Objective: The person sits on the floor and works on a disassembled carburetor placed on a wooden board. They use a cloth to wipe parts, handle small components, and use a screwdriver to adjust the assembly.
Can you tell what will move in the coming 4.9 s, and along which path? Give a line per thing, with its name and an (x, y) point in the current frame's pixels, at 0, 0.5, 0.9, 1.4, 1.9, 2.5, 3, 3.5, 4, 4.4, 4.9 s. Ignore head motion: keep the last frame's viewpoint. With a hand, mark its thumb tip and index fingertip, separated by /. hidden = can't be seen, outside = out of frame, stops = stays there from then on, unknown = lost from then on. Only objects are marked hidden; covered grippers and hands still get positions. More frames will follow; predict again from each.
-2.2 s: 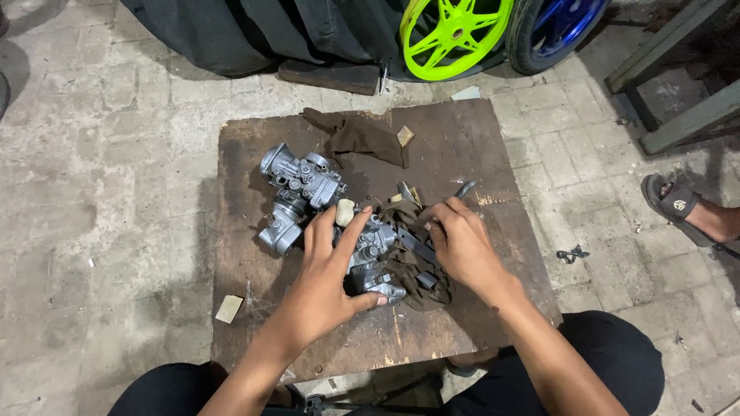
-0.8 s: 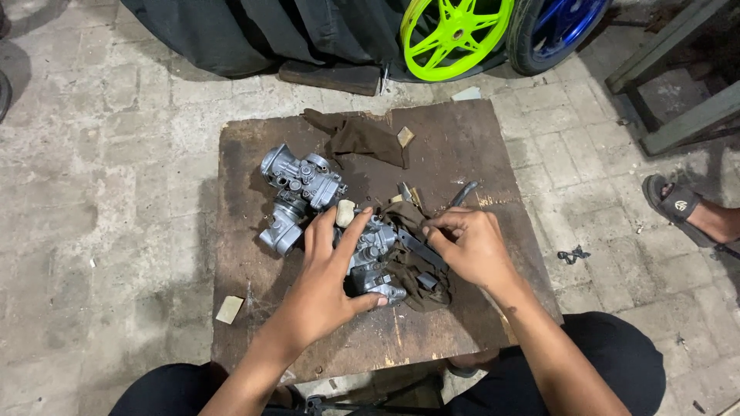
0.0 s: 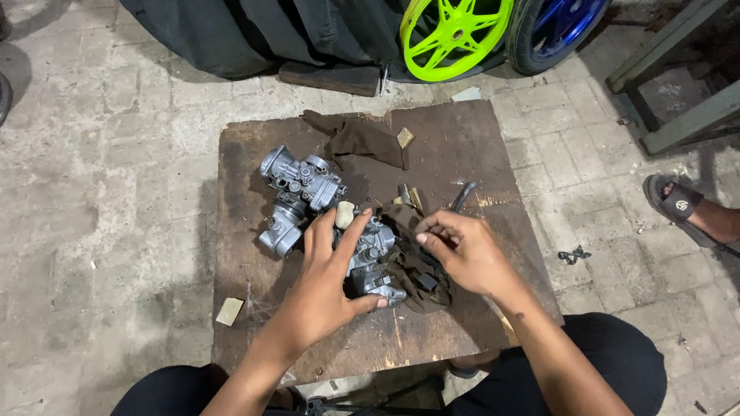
left hand: (381, 306)/(370, 214) (381, 305)/(370, 212) (379, 305)/(371, 212) (364, 311)/(368, 204) (366, 312)/(367, 208) (369, 311)/(365, 208) (384, 310)/(377, 215) (382, 312)/(374, 214) (373, 316)/(376, 222) (373, 316)/(373, 225) (376, 317)/(377, 229)
right hand: (423, 239)/(419, 237) (426, 244)/(421, 237) (429, 242)/(424, 237) (447, 219)/(442, 211) (433, 237)/(428, 224) (447, 214)/(443, 209) (442, 230)/(437, 220) (425, 252)/(420, 248) (404, 281)/(402, 281) (401, 283)/(398, 280) (401, 290)/(399, 286)

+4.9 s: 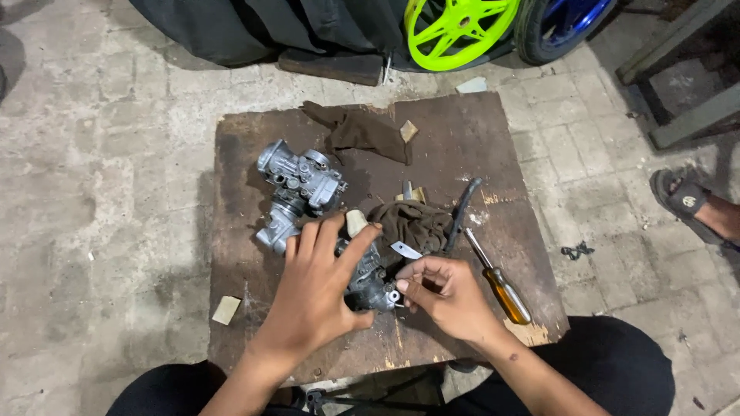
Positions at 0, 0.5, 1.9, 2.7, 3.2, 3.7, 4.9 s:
left hand: (375, 320)/(376, 230) (376, 321)/(376, 227) (376, 323)/(378, 224) (382, 320)/(385, 225) (378, 320)/(374, 218) (371, 321)/(374, 219) (400, 320)/(377, 225)
right hand: (401, 291)/(398, 287) (399, 284)/(394, 281) (427, 272)/(420, 267) (412, 287)/(405, 278) (403, 290)/(399, 281) (402, 290)/(397, 274) (408, 296)/(408, 288)

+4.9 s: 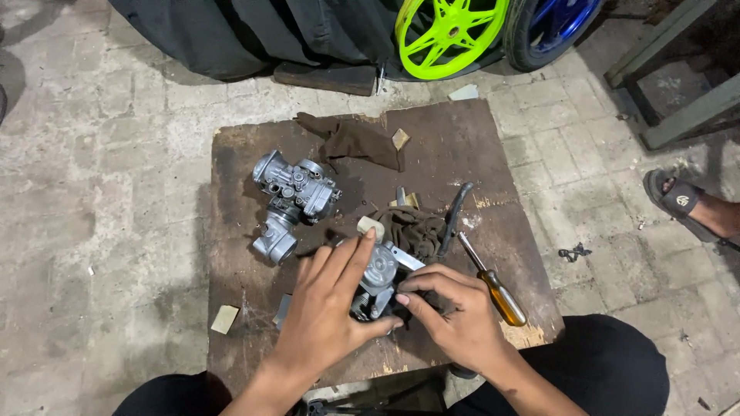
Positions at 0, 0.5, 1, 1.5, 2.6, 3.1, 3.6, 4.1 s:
carburetor with cream cap and flat metal bracket: (373, 275) (378, 288) (377, 290) (382, 292) (370, 285) stops
amber-handled screwdriver: (490, 281) (490, 281) (490, 281) (490, 281) (490, 281) (485, 271) (476, 267) (458, 293)
left hand: (396, 325)/(370, 231) (393, 332)/(385, 243) (392, 328)/(387, 244) (398, 335)/(392, 248) (387, 315)/(371, 237) stops
right hand: (402, 300)/(402, 292) (401, 323)/(398, 320) (413, 324)/(396, 314) (417, 329)/(400, 313) (460, 266)/(455, 267) (483, 307)/(478, 293) (467, 299)/(467, 294) (399, 303)/(392, 300)

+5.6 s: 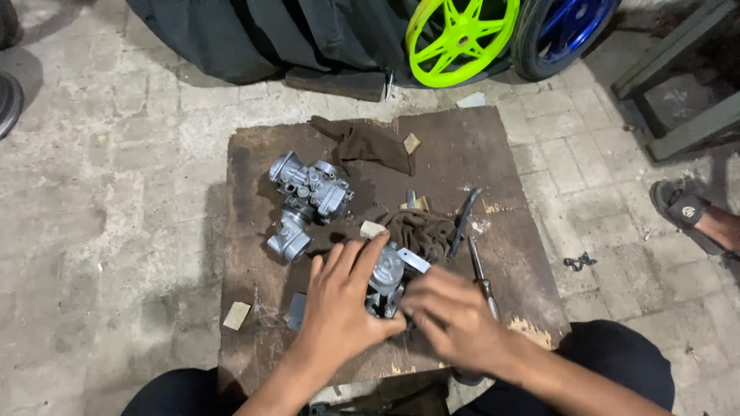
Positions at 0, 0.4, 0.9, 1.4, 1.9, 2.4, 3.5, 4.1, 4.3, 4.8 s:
right hand: (411, 303)/(400, 308) (411, 307)/(403, 311) (407, 315)/(399, 313) (407, 311)/(398, 311) (408, 307)/(397, 307) (420, 315)/(395, 295) (433, 332)/(393, 293) (436, 342)/(394, 299) (439, 344)/(395, 298) (450, 352)/(397, 306)

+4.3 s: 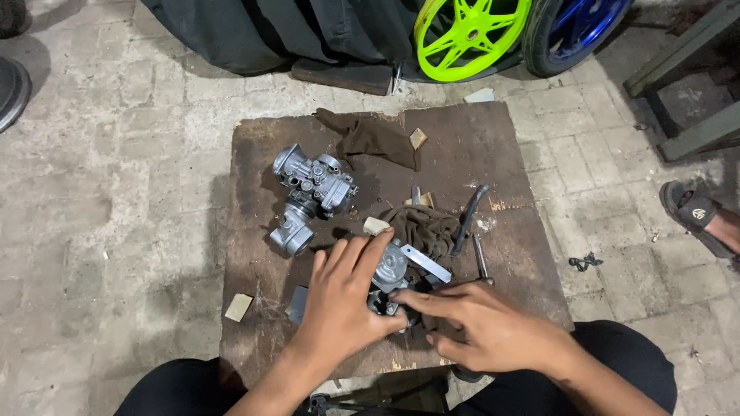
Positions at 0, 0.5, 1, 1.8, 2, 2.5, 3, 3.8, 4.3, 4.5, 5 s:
right hand: (440, 343)/(397, 296) (451, 351)/(399, 304) (459, 355)/(403, 304) (452, 350)/(398, 299) (454, 344)/(401, 294) (457, 344)/(408, 293) (446, 356)/(391, 300) (425, 297)/(425, 294) (423, 303)/(416, 300) (412, 301)/(416, 300) (405, 308)/(414, 292)

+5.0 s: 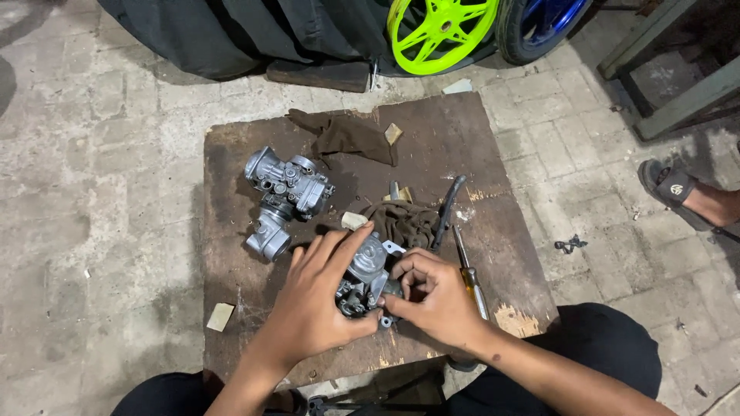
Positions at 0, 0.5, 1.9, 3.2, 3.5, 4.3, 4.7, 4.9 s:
right hand: (386, 304)/(393, 287) (387, 305)/(392, 288) (390, 293)/(387, 286) (396, 287)/(394, 284) (395, 303)/(389, 299) (390, 302)/(398, 300) (385, 316)/(403, 315) (390, 298)/(405, 304)

